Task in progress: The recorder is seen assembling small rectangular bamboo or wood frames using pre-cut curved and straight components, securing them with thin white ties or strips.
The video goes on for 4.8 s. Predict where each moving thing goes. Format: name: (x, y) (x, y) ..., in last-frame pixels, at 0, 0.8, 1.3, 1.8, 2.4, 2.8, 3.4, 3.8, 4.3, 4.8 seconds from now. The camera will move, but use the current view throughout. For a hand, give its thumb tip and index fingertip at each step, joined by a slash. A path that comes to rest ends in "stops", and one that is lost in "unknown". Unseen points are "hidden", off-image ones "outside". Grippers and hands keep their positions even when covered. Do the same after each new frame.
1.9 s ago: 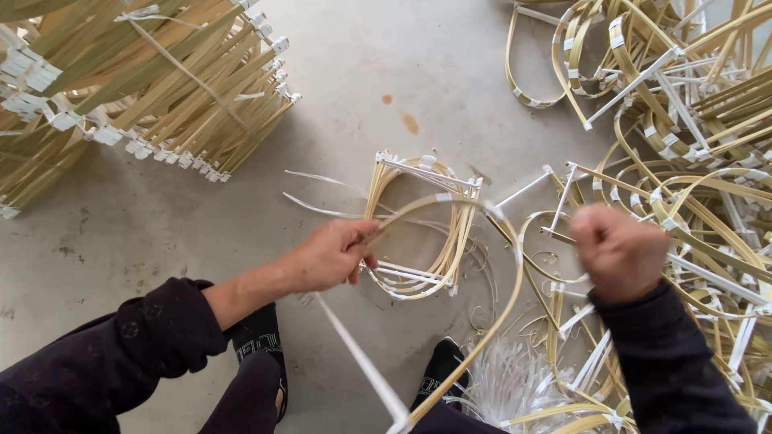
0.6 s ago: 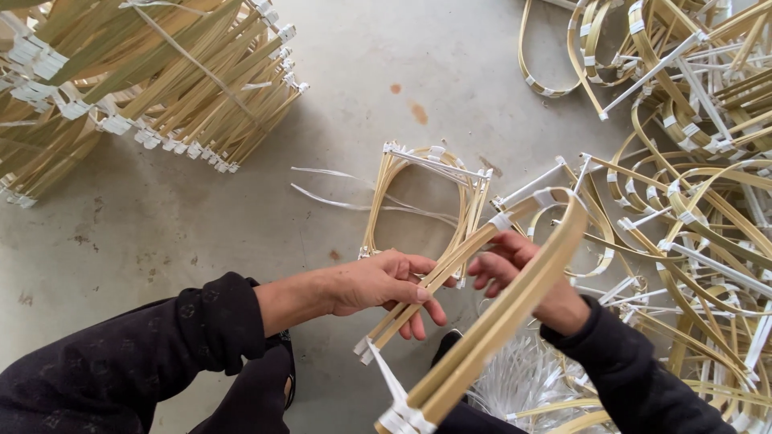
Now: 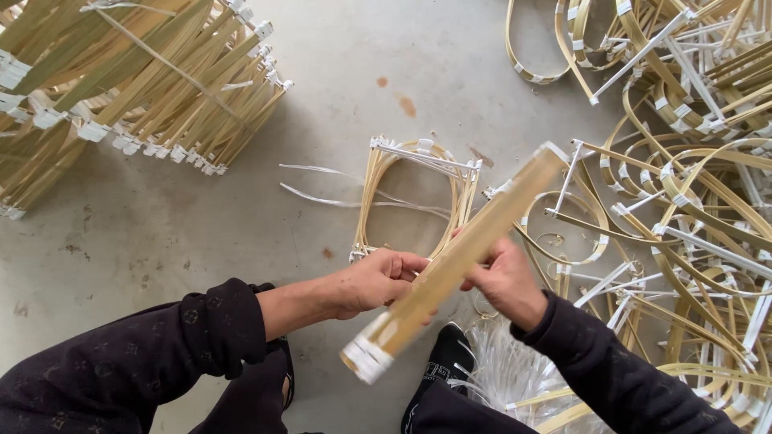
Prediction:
bamboo arch frames with white crossbars: (452, 265) (476, 260) (447, 235) (409, 215) (407, 216) hidden hidden hidden hidden hidden
bamboo arch frames with white crossbars: hidden hidden hidden hidden (642, 138) (441, 214) (410, 225) (410, 225) hidden hidden
bamboo arch frames with white crossbars: (549, 207) (549, 207) (549, 207) (549, 207) (549, 207) (549, 207) (556, 180) (571, 243) (437, 202) (463, 226)
left hand: (423, 295)/(443, 284) (423, 291)/(442, 284) (372, 246)/(389, 229) (351, 231)/(352, 212) (358, 223)/(356, 194) (380, 182)/(389, 184) (359, 214)/(359, 192) (333, 156)/(351, 168) (364, 173)/(367, 151) (366, 173)/(368, 151)
right hand: (453, 255)/(457, 235) (455, 240)/(445, 249) (501, 220)/(474, 227) (480, 233)/(476, 215) (641, 166)/(650, 165) (534, 185)/(504, 186) (553, 204)/(559, 201) (527, 233)/(548, 220) (543, 241)/(578, 188) (523, 255)/(490, 249)

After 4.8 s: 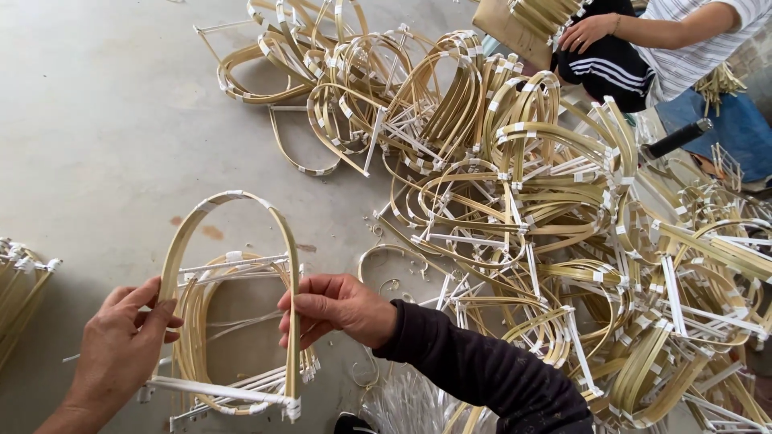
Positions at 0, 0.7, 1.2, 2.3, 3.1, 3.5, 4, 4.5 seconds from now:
bamboo arch frames with white crossbars: (229, 301) (221, 306) (222, 309) (235, 318) (231, 324) (234, 334) (238, 324) (288, 343)
left hand: (168, 303)/(164, 283) (150, 320)/(147, 303) (146, 324)/(147, 306) (157, 332)/(158, 317) (162, 340)/(163, 320) (180, 343)/(177, 317) (187, 326)/(190, 309) (250, 354)/(263, 335)
right hand: (303, 296)/(284, 305) (300, 306)/(297, 314) (302, 309)/(302, 317) (311, 300)/(302, 306) (306, 313)/(299, 309) (313, 317)/(303, 310) (326, 294)/(313, 292) (273, 286)/(260, 267)

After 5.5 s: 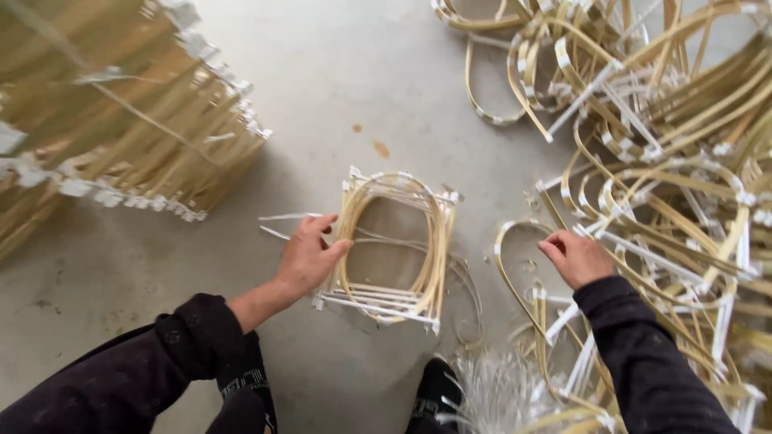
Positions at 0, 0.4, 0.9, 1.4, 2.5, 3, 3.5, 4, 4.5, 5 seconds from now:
bamboo arch frames with white crossbars: (549, 295) (528, 254) (379, 246) (379, 245) (363, 257) (404, 353) (361, 327) (351, 325) (327, 359) (326, 415)
dark-bladed knife: hidden hidden hidden hidden hidden hidden hidden (462, 419) (454, 402) (486, 421)
left hand: (345, 242)/(335, 214) (338, 234)/(330, 210) (343, 185)/(364, 182) (394, 246)/(423, 217) (345, 205)/(354, 187) (431, 257)/(447, 242) (397, 290)/(401, 289) (389, 325)/(393, 317) (364, 329)/(376, 316) (378, 340)/(387, 336)
right hand: (538, 243)/(546, 243) (519, 257)/(525, 256) (477, 252)/(468, 236) (491, 221)/(501, 191) (457, 254)/(458, 230) (440, 279)/(429, 272) (536, 373)/(523, 361) outside (442, 415)/(459, 395) (473, 416)/(469, 407)

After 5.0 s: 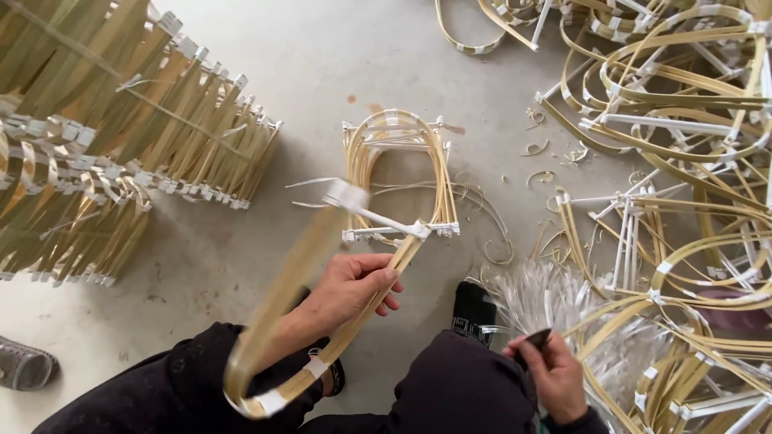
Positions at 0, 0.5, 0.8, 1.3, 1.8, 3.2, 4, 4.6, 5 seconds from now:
bamboo arch frames with white crossbars: (323, 301) (378, 339) (384, 331) (389, 347) (358, 249) (390, 151) stops
dark-bladed knife: (533, 344) (448, 303) (434, 297) (439, 300) (500, 297) (543, 308) stops
thin white tie strip: (380, 193) (380, 193) (380, 193) (380, 193) (380, 193) (380, 193) (380, 193) (308, 193) (311, 190)
left hand: (391, 272)/(404, 271) (387, 263)/(407, 251) (385, 261)/(406, 247) (383, 267)/(405, 251) (337, 208)/(349, 201) (335, 155)/(353, 168) (318, 155)/(335, 169) (319, 162)/(331, 183) (323, 168)/(333, 188)
right hand: (524, 346)/(519, 339) (437, 278)/(415, 242) (427, 275)/(416, 230) (433, 280)/(414, 248) (490, 267)/(483, 233) (461, 157)/(442, 171) (474, 285)/(450, 272) (425, 293)/(385, 260) (415, 291)/(375, 257)

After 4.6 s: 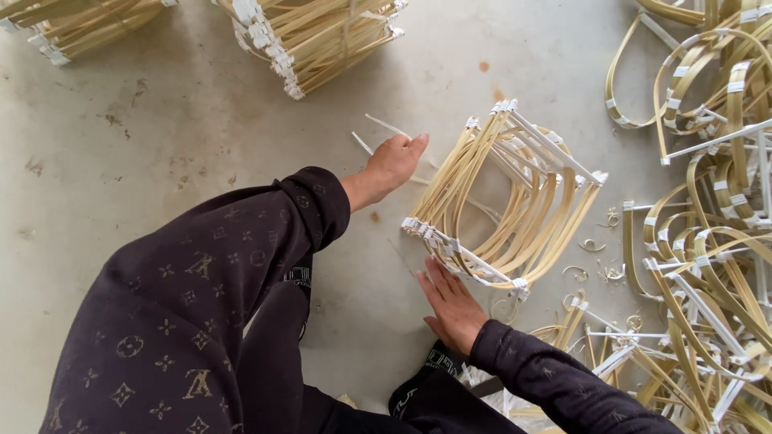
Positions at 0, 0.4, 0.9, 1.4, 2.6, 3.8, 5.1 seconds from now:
thin white tie strip: (420, 180) (419, 177) (416, 183) (420, 195) (479, 165) (513, 173) (483, 182)
left hand: (426, 137)/(412, 158) (423, 144)/(410, 163) (402, 184)/(405, 173) (392, 183)/(393, 184) (450, 163)/(455, 161) (497, 173)/(497, 173) (457, 146)/(462, 160)
right hand: (428, 321)/(418, 272) (430, 323)/(422, 273) (479, 239)/(475, 215) (451, 201)/(447, 186) (513, 185)/(500, 183) (517, 181)/(515, 171) (512, 173)/(501, 179)

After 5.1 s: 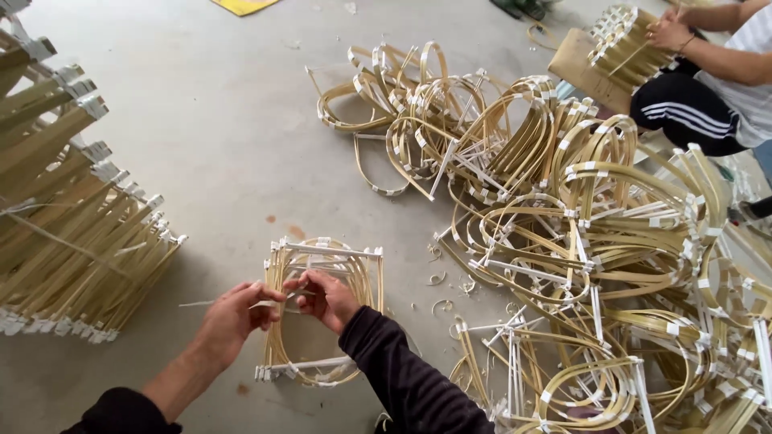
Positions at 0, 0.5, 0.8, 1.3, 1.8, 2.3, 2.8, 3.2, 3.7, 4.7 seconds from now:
stack of bamboo arch frames: (321, 310) (321, 310) (321, 310) (321, 310) (321, 310) (316, 307) (314, 310) (313, 313) (314, 313) (288, 317)
thin white tie strip: (287, 297) (282, 297) (281, 276) (277, 285) (281, 283) (264, 289) (266, 296) (266, 303) (268, 308) (241, 313)
thin white tie strip: (205, 304) (205, 304) (205, 304) (205, 304) (205, 304) (205, 304) (205, 304) hidden hidden (361, 301)
left hand: (255, 286)/(267, 291) (261, 280)/(259, 293) (278, 281)/(284, 291) (282, 283)/(288, 270) (283, 293)/(281, 287) (269, 294)/(267, 294) (263, 300)/(264, 297) (265, 307)/(262, 302) (267, 311)/(257, 311) (322, 330)/(327, 316)
right hand: (313, 271)/(306, 281) (311, 268)/(309, 280) (297, 272)/(288, 275) (275, 299)/(275, 294) (287, 288)/(285, 287) (271, 301)/(273, 295) (273, 294)/(275, 296) (276, 303)/(272, 306) (283, 298)/(281, 294) (365, 315)/(365, 305)

